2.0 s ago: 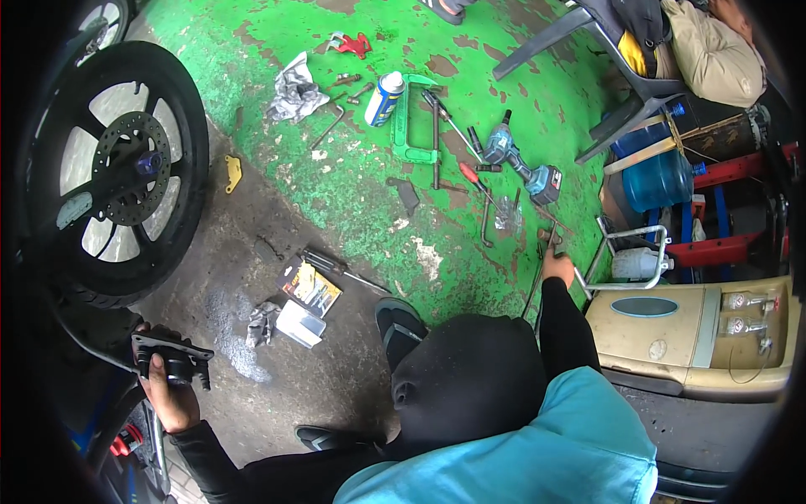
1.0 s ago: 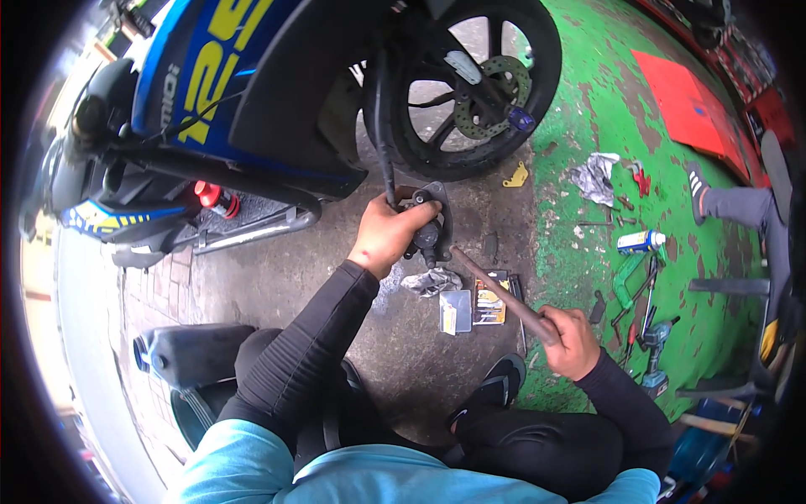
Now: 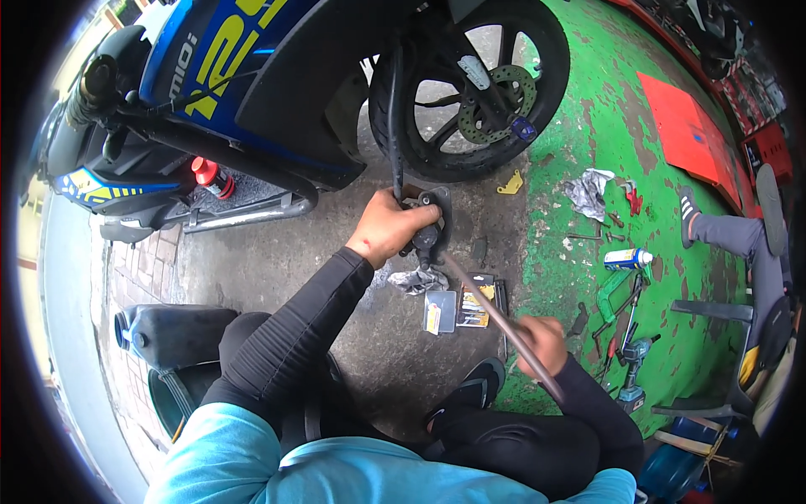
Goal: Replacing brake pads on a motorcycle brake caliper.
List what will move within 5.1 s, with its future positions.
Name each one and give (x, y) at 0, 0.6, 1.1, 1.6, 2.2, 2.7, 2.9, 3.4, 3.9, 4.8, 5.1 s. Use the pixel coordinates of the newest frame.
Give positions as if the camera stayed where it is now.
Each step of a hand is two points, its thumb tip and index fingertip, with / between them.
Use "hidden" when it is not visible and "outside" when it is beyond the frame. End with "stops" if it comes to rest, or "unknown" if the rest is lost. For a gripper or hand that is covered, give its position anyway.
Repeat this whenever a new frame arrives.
black brake caliper body: (424, 234) (414, 227) (402, 247) (420, 241) (416, 237) (416, 236) (420, 237) (420, 234) (420, 230) (408, 253) (418, 256)
dark gray caliper mounting bracket: (445, 217) (435, 213) (428, 246) (447, 228) (441, 225) (435, 220) (439, 219) (440, 217) (441, 216) (441, 253) (453, 256)
rusty T-handle wrench: (506, 326) (508, 295) (546, 273) (542, 281) (515, 280) (516, 334) (484, 306) (580, 336) (488, 310) (559, 238) (559, 238)
left hand: (435, 217)/(429, 207) (428, 210)/(427, 206) (410, 221)/(442, 211) (435, 234)/(435, 211) (429, 235)/(427, 219) (426, 217)/(414, 214) (434, 222)/(409, 216) (430, 211)/(414, 219) (432, 215)/(421, 219) (412, 226)/(458, 215) (425, 231)/(473, 211)
right hand: (508, 329)/(516, 334) (507, 317)/(511, 325) (539, 318)/(531, 331) (541, 316)/(542, 319) (516, 299)/(524, 308) (525, 339)/(533, 336) (492, 321)/(505, 330) (535, 343)/(539, 338) (512, 344)/(520, 336) (554, 295)/(566, 288) (490, 316)/(523, 216)

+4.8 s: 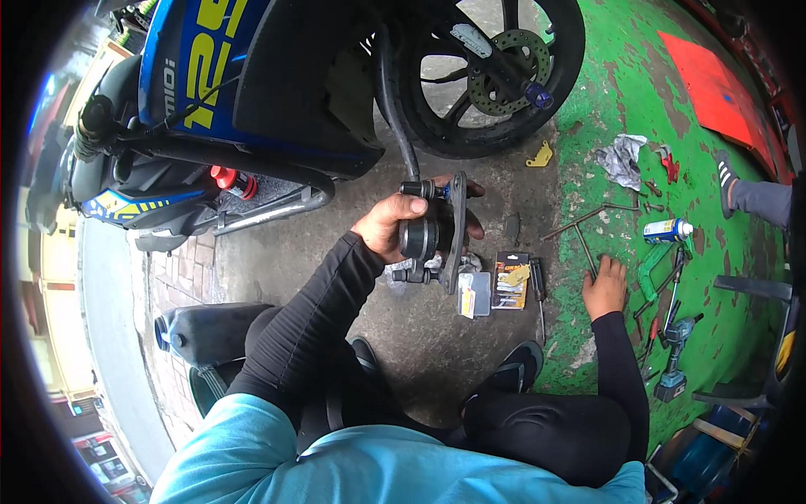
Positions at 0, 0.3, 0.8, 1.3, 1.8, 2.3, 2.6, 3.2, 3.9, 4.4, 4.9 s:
black brake caliper body: (422, 236) (431, 238) (472, 238) (447, 235) (446, 232) (445, 232) (433, 231) stops
dark gray caliper mounting bracket: (457, 233) (469, 236) (511, 243) (483, 252) (489, 252) (521, 247) (502, 255) (453, 246) (456, 252) (461, 243) (456, 250)
left hand: (420, 207)/(476, 192) (430, 211)/(491, 186) (485, 216)/(479, 200) (478, 251)/(476, 197) (475, 250)/(478, 186) (450, 238)/(464, 180) (407, 217)/(468, 178) (413, 220)/(458, 192) stops
right hand: (593, 272)/(606, 265) (514, 299)/(542, 187) (491, 296)/(492, 176) (466, 301)/(484, 167) (473, 301)/(487, 172) (492, 307)/(521, 170) (479, 326)/(517, 154) (452, 314)/(455, 157) (455, 315)/(452, 159) (456, 306)/(463, 146) (454, 317)/(454, 157)

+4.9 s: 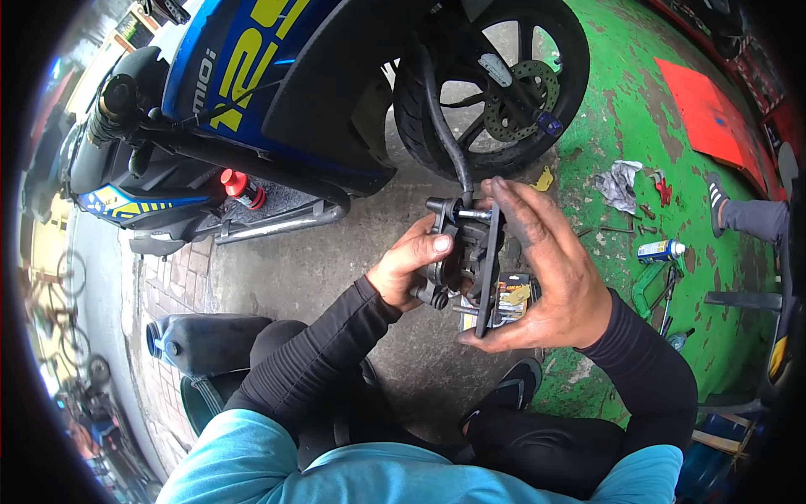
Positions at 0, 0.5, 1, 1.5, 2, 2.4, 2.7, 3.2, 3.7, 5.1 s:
black brake caliper body: (451, 252) (451, 252) (450, 254) (455, 253) (462, 252) (461, 254) (462, 256) (460, 260) (457, 259) (467, 261)
left hand: (443, 239)/(477, 211) (445, 239)/(483, 210) (446, 233)/(486, 212) (465, 238)/(492, 210) (476, 243)/(487, 202) (476, 239)/(485, 198) (482, 243)/(476, 197) (473, 244)/(466, 195) (473, 248)/(458, 184) (491, 288)/(481, 195)
right hand: (478, 330)/(495, 183) (471, 331)/(495, 178) (467, 332)/(496, 196) (466, 332)/(509, 190) (472, 332)/(495, 202) (468, 333)/(488, 218) (473, 331)/(518, 189) (471, 327)/(503, 199) (461, 325)/(488, 190) (489, 315)/(505, 192)

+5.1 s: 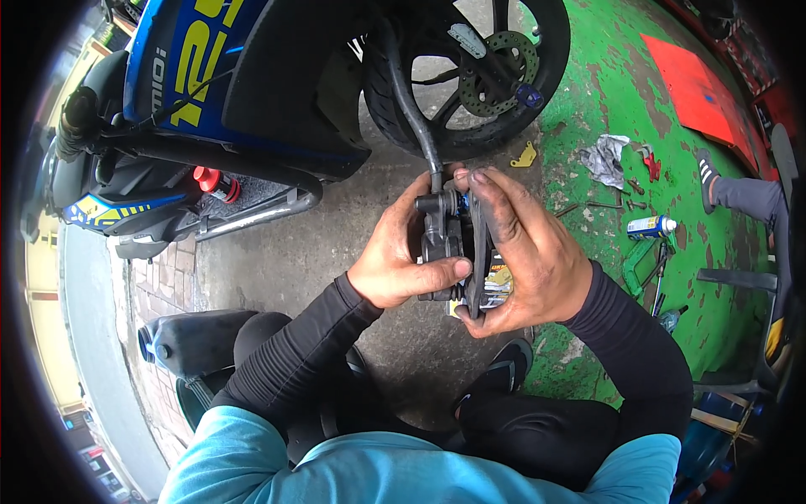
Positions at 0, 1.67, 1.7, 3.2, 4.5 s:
black brake caliper body: (441, 243) (423, 246) (422, 246) (418, 244) (432, 242)
dark gray caliper mounting bracket: (479, 256) (450, 257) (449, 257) (438, 241) (462, 245)
left hand: (466, 272)/(454, 173) (391, 157)/(435, 202) (392, 157)/(436, 202) (420, 193)/(461, 202) (443, 196)/(442, 185)
right hand: (468, 300)/(475, 167) (441, 316)/(460, 183) (440, 318)/(461, 182) (447, 309)/(470, 177) (451, 292)/(471, 175)

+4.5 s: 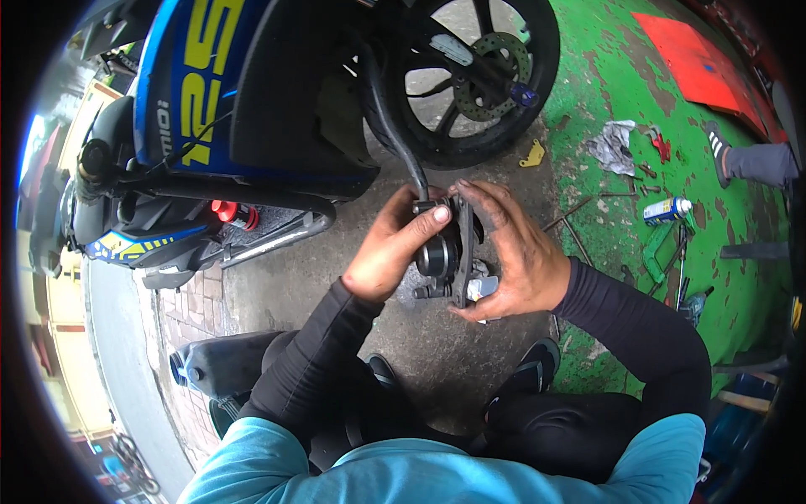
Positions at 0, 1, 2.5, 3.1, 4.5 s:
black brake caliper body: (437, 252) (451, 241) (481, 215) (465, 238) (450, 243)
dark gray caliper mounting bracket: (465, 252) (412, 254) (426, 234) (408, 250) (392, 248)
yellow-backed brake pad: hidden (516, 276) (459, 256) (447, 261) (426, 258)
left hand: (441, 207)/(443, 195) (382, 203)/(439, 203) (412, 186)/(470, 175) (403, 183)/(470, 190) (402, 192)/(475, 170)
right hand: (460, 299)/(462, 183) (524, 290)/(513, 271) (504, 300)/(493, 292) (487, 306)/(483, 281) (475, 298)/(454, 300)

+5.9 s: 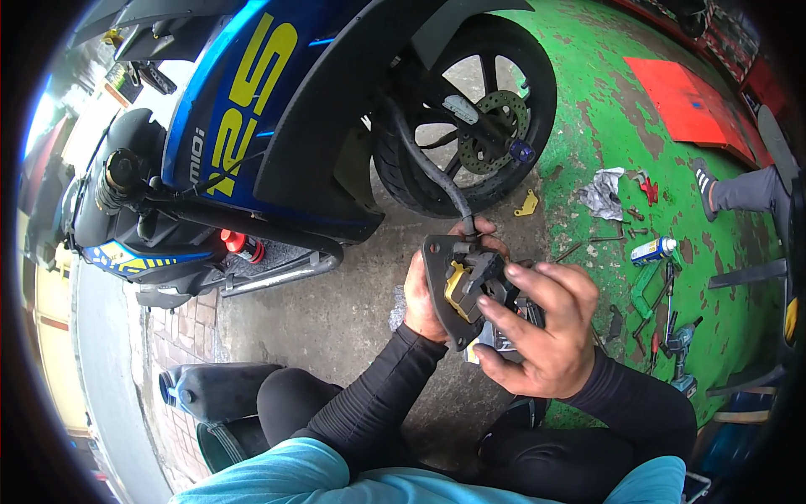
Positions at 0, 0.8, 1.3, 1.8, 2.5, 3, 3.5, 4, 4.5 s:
black brake caliper body: (481, 282) (497, 280) (503, 286) (481, 262) (469, 274) (483, 267) stops
dark gray caliper mounting bracket: (441, 290) (511, 273) (524, 275) (467, 269) (443, 288) (448, 287) (440, 291) stops
yellow-backed brake pad: (458, 290) (504, 273) (516, 275) (479, 273) (460, 291) (469, 286) (463, 291) stops
small metal pad retaining pin: hidden hidden hidden hidden (523, 294) (528, 278) (496, 301) stops
left hand: (410, 236)/(480, 228) (463, 239)/(496, 238) (472, 245)/(489, 241) (429, 233)/(468, 222) (403, 251)/(439, 237) (411, 253)/(459, 233) stops
right hand: (490, 350)/(498, 310) (521, 321)/(521, 280) (513, 326)/(524, 284) (663, 256)/(656, 248) (526, 295)/(529, 288) (526, 282)/(528, 276) (497, 306)/(489, 306) (486, 310)/(481, 297) (486, 304)/(495, 286)

